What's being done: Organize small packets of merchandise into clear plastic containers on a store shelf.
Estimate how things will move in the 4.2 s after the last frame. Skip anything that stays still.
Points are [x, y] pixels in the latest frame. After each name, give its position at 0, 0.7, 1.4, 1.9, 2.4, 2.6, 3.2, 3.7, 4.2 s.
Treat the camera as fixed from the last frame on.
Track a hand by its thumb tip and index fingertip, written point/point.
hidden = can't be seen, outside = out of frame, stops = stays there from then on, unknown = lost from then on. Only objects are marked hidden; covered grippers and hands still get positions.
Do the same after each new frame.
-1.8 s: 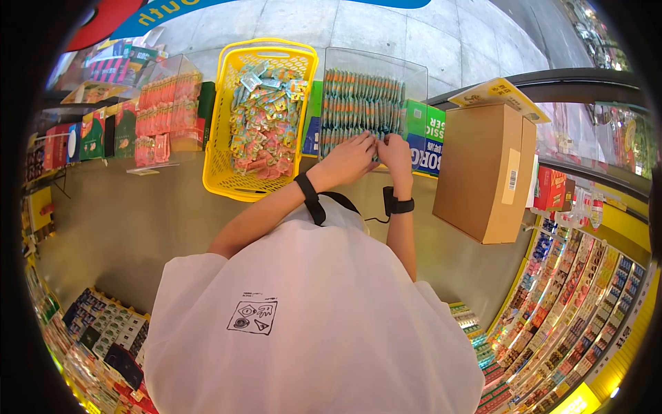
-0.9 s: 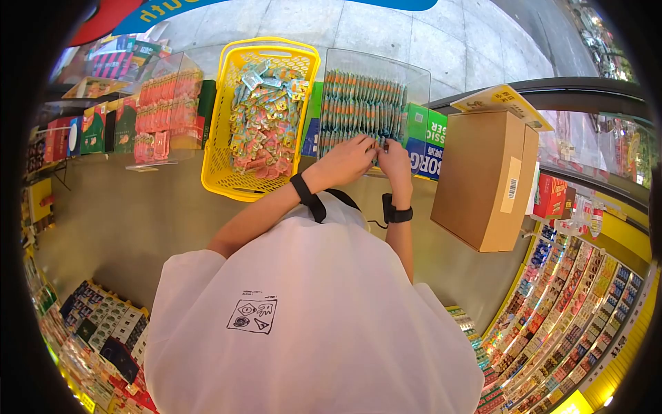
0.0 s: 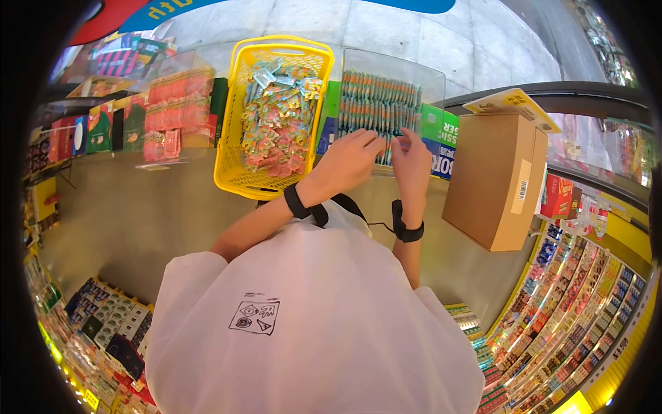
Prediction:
light blue snack packet: hidden hidden hidden [261, 119] [267, 121] [268, 126] [280, 124] [403, 140] [399, 145]
left hand: [371, 153]/[382, 147] [264, 129]/[263, 113] [258, 131]/[247, 111] [255, 132]/[251, 110] [263, 120]/[257, 103] [267, 122]/[265, 111] [278, 117]/[280, 114] [380, 140]/[386, 128] [386, 163]/[392, 141]
right hand: [396, 137]/[405, 129] [265, 118]/[265, 113] [252, 120]/[250, 111] [250, 121]/[250, 115] [267, 132]/[269, 125] [271, 135]/[275, 126] [286, 135]/[278, 124] [406, 148]/[410, 143] [401, 151]/[405, 151]

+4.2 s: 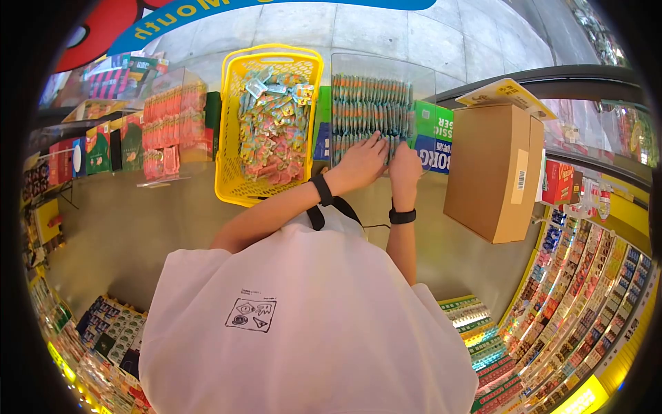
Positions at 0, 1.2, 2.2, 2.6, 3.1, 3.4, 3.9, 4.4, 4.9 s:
light blue snack packet: hidden hidden hidden hidden hidden hidden [264, 149] [273, 145] [282, 145]
left hand: [382, 164]/[387, 141] [380, 164]/[385, 142] [334, 157]/[340, 154] [272, 148]/[273, 145] [265, 157]/[258, 149] [270, 166]/[260, 148] [265, 164]/[257, 148] [269, 149]/[268, 141] [274, 138]/[279, 132]
right hand: [397, 150]/[401, 150] [392, 151]/[397, 149] [363, 134]/[363, 125] [277, 134]/[274, 129] [262, 150]/[259, 142] [259, 153]/[254, 136] [260, 154]/[259, 141] [270, 146]/[268, 139] [283, 155]/[280, 137]

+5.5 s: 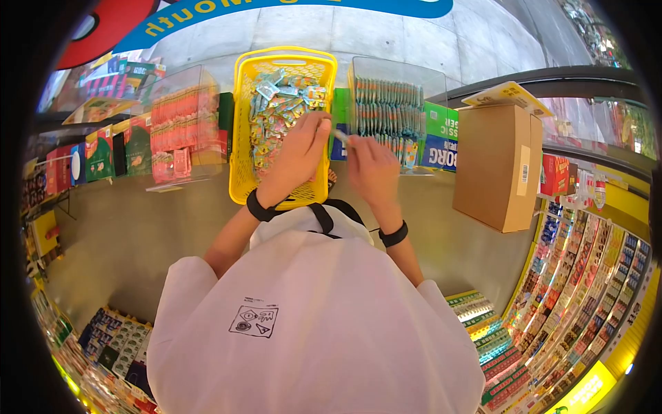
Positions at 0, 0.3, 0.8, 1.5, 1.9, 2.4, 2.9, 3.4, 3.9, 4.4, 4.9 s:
light blue snack packet: [340, 136] [415, 136] [407, 146] [407, 145] [406, 144] [406, 146] [411, 150] hidden hidden hidden hidden
left hand: [330, 123]/[328, 114] [399, 152]/[398, 138] [399, 161]/[405, 144] [402, 161]/[405, 147] [403, 160]/[408, 147] [403, 161]/[406, 147] [406, 161]/[412, 148] [393, 157]/[402, 147] [322, 141]/[324, 133] [275, 155]/[267, 146] [278, 166]/[272, 146]
right hand: [354, 145]/[355, 137] [413, 143]/[422, 138] [407, 147]/[418, 147] [404, 149]/[415, 143] [404, 151]/[409, 148] [403, 152]/[413, 145] [409, 157]/[417, 149] [418, 163]/[420, 156] [344, 137]/[341, 127] [281, 139]/[277, 132] [272, 149]/[270, 140]

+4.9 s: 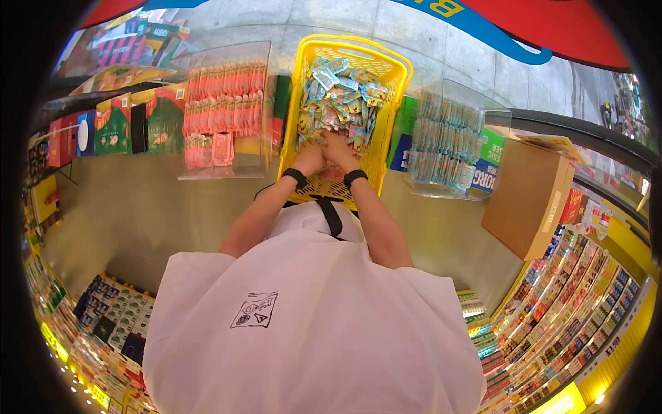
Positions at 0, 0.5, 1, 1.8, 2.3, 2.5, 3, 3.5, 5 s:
light blue snack packet: hidden hidden [343, 138] [409, 173] [476, 179] [467, 174] [463, 172] [463, 172] hidden
left hand: [328, 162]/[322, 139] [322, 149]/[309, 130] [330, 127]/[327, 129] [408, 151]/[410, 150] [461, 194]/[472, 189] [455, 195]/[463, 186] [458, 200]/[461, 179] [456, 200]/[461, 177] [330, 145]/[325, 131]
right hand: [323, 143]/[320, 132] [318, 135]/[322, 130] [338, 141]/[343, 139] [419, 179]/[422, 168] [477, 184]/[482, 180] [471, 176]/[474, 175] [462, 174]/[469, 173] [463, 175]/[469, 174] [340, 139]/[339, 135]

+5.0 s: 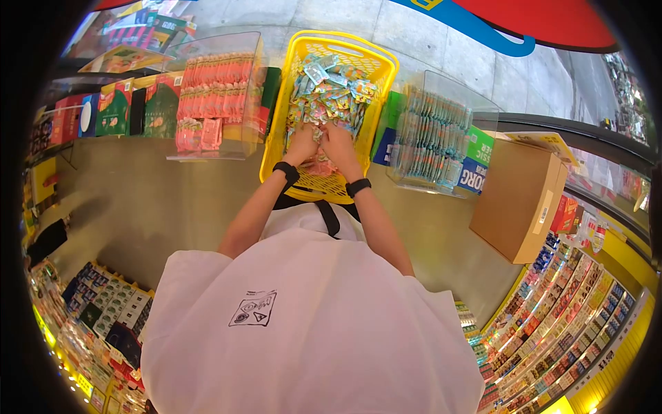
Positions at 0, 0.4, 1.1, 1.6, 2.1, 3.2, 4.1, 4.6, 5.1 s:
light blue snack packet: hidden hidden hidden [328, 140] [359, 146] [457, 169] hidden hidden hidden
left hand: [316, 138]/[312, 124] [308, 149]/[296, 134] [303, 138]/[296, 127] [323, 131]/[325, 129] [356, 127]/[361, 128] [439, 181]/[452, 168] [461, 172]/[468, 163] [374, 117]/[371, 112] [325, 132]/[323, 128]
right hand: [324, 130]/[324, 126] [308, 149]/[304, 132] [309, 143]/[303, 137] [336, 145]/[329, 130] [374, 153]/[376, 145] [456, 172]/[458, 176] [468, 166]/[469, 169] [390, 131]/[391, 127] [336, 135]/[339, 126]

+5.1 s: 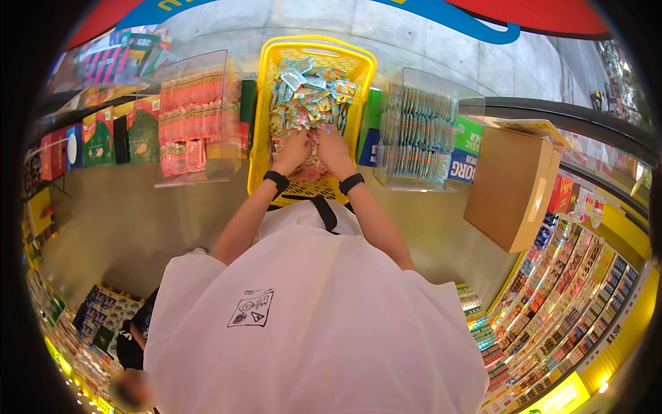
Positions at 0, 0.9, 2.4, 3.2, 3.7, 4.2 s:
light blue snack packet: hidden hidden hidden hidden [328, 170] [420, 164]
left hand: [308, 138]/[306, 133] [301, 145]/[301, 136] [294, 149]/[295, 145] [298, 154]/[301, 147] [325, 147]/[327, 144] [426, 161]/[420, 151]
right hand: [320, 140]/[322, 131] [322, 141]/[323, 135] [316, 164]/[320, 162] [310, 156]/[311, 154] [326, 175]/[328, 158] [416, 175]/[422, 168]

